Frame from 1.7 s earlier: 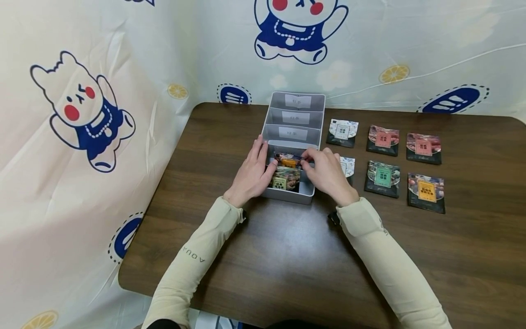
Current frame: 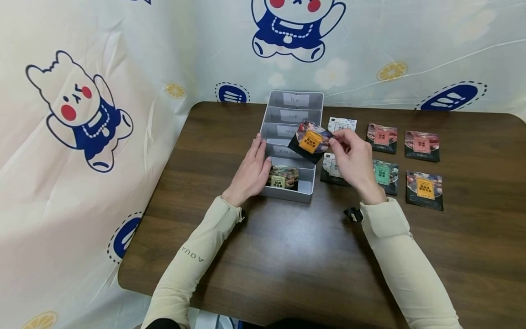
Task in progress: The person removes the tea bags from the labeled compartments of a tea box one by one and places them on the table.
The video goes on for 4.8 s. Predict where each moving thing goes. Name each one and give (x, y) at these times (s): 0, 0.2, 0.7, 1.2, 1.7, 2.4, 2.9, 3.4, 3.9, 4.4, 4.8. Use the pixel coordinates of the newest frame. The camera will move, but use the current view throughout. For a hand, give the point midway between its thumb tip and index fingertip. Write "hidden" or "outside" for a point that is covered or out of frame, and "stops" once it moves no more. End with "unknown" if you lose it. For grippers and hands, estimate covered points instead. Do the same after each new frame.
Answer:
orange-label tea bag: (310, 142) (317, 143) (334, 159) (336, 192) (331, 208) (330, 209) (327, 211) stops
right hand: (324, 138) (332, 139) (355, 153) (353, 185) (347, 200) (345, 201) (342, 203) (344, 201) (343, 197) (328, 179) (299, 170)

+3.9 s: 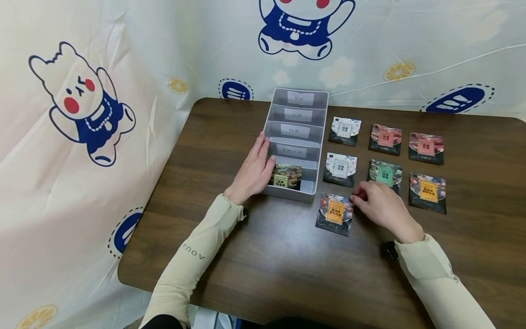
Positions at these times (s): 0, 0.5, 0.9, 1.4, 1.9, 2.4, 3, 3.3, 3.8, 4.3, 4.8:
pale green-label tea bag: (291, 171) (291, 171) (291, 171) (291, 171) (289, 172) (291, 172) (301, 164) (307, 159) (316, 171) (324, 174) (334, 174)
right hand: (346, 198) (332, 179) (303, 170) (291, 170) (291, 171) (297, 170) (311, 158) (320, 151) (324, 156) (333, 159) (345, 161)

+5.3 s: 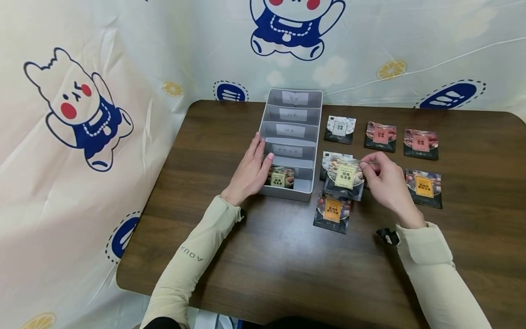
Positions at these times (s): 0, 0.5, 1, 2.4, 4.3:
pale green-label tea bag: (345, 178) (366, 186) (375, 194) (383, 217) (384, 223)
right hand: (354, 163) (377, 171) (387, 179) (390, 202) (390, 210)

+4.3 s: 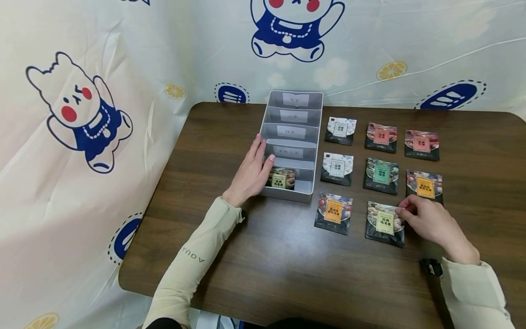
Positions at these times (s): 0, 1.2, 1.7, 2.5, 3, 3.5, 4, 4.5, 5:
right hand: (391, 211) (350, 184) (296, 184) (287, 177) (283, 175) (277, 177) (275, 181) (283, 180) (293, 168)

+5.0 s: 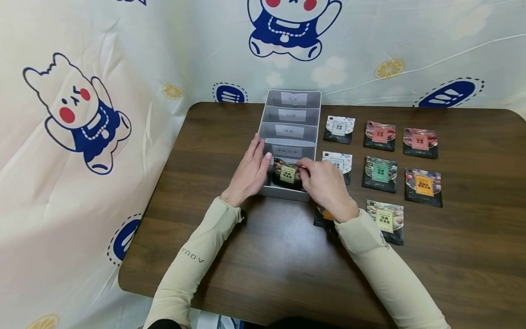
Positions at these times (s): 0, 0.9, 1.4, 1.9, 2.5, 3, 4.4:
pale green-label tea bag: (288, 175) (294, 167) (299, 166) (309, 172) (323, 175) (337, 179) (399, 203)
right hand: (292, 167) (301, 155) (306, 151) (315, 155) (331, 161) (345, 164) (408, 189)

